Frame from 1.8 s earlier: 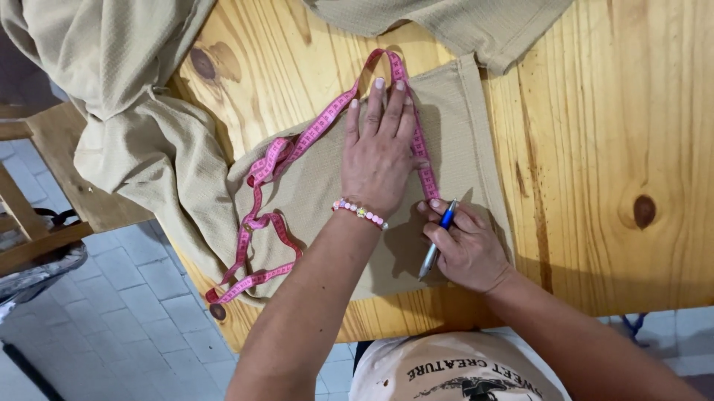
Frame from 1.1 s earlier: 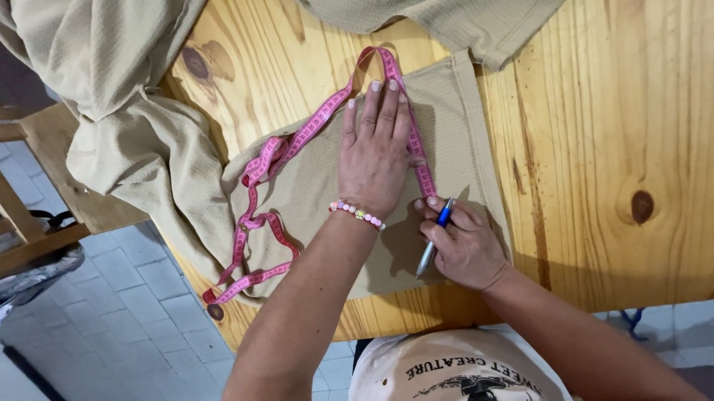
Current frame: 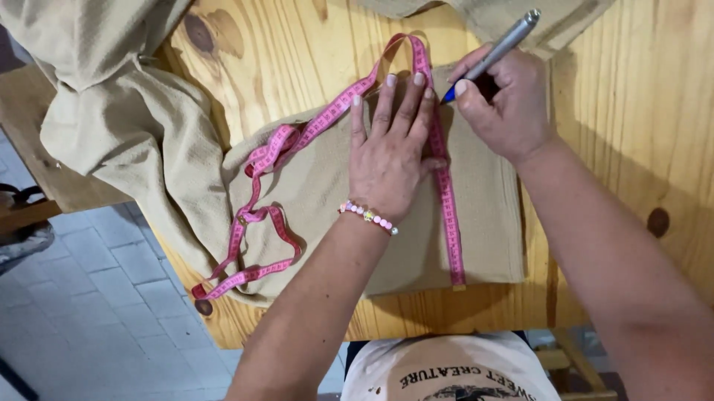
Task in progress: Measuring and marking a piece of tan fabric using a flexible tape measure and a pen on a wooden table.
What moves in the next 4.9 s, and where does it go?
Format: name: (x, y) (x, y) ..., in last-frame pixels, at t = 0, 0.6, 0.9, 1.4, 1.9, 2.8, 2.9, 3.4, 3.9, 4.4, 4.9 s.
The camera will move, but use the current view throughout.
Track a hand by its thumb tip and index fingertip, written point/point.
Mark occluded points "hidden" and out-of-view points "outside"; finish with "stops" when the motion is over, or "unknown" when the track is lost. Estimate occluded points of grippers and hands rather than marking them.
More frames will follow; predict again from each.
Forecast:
pink tape measure: (327, 119) (327, 119) (327, 119) (327, 119) (327, 119) (327, 119) (327, 119) (327, 119) (326, 121) (344, 43) (235, 139)
blue and silver pen: (491, 58) (485, 56) (486, 55) (489, 51) (492, 50) (493, 48) (497, 50) (494, 51) (524, 110) (510, 218) (607, 155)
left hand: (446, 161)/(431, 86) (444, 161)/(432, 86) (441, 161)/(432, 85) (440, 161)/(432, 85) (439, 161)/(432, 87) (441, 160)/(433, 87) (441, 160)/(432, 87) (442, 159)/(433, 88) (434, 155)/(430, 90) (301, 47)/(297, 36) outside
right hand: (456, 78)/(450, 76) (451, 75)/(446, 76) (451, 73)/(445, 74) (452, 67)/(447, 68) (456, 61)/(448, 62) (455, 57)/(450, 51) (458, 57)/(452, 49) (456, 57)/(450, 51) (504, 92)/(495, 92) (473, 226)/(491, 210) (558, 149)/(587, 138)

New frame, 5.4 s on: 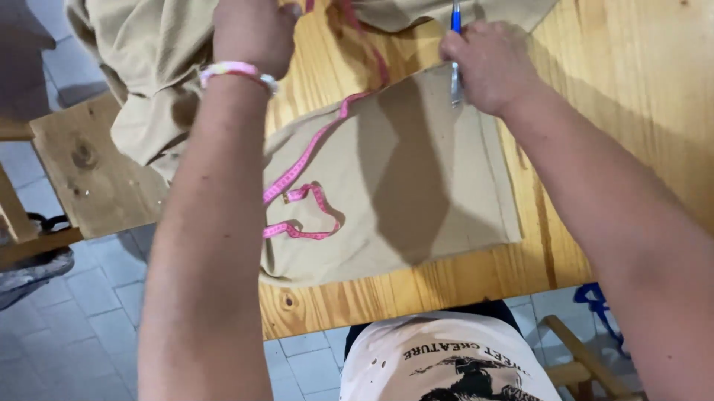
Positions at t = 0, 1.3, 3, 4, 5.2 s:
pink tape measure: (331, 125) (260, 80) (277, 50) stops
blue and silver pen: (455, 50) (512, 126) hidden (562, 275) (551, 273)
tan fabric garment: (357, 189) (352, 201) (330, 150) (379, 197) (376, 202)
left hand: (291, 12)/(277, 28) (148, 15)/(163, 27) (169, 186)/(198, 182) (392, 172)/(393, 167) (479, 92)/(494, 74)
right hand: (469, 66)/(451, 57) (512, 136)/(500, 125) unknown

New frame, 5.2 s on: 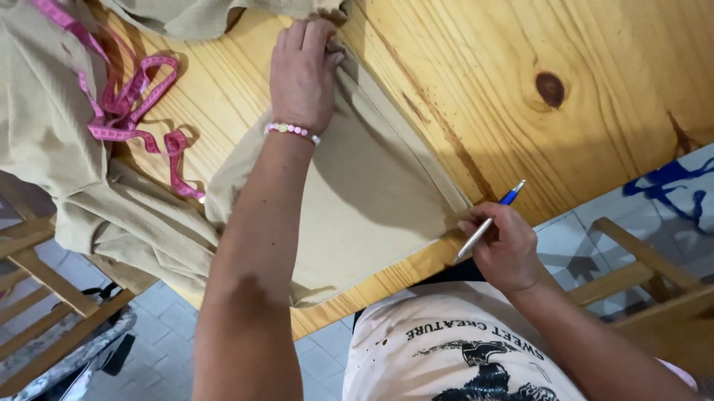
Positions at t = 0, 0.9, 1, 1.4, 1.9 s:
blue and silver pen: (490, 222) (497, 219) (484, 226) (473, 235) (480, 240)
left hand: (335, 54)/(332, 30) (397, 156)/(352, 75) (397, 152)/(353, 71) (388, 138)/(331, 54) (367, 176)/(290, 118)
right hand: (465, 219)/(475, 213) (458, 226)/(474, 215) (452, 235)/(465, 223) (454, 244)/(451, 224) (461, 256)/(458, 232)

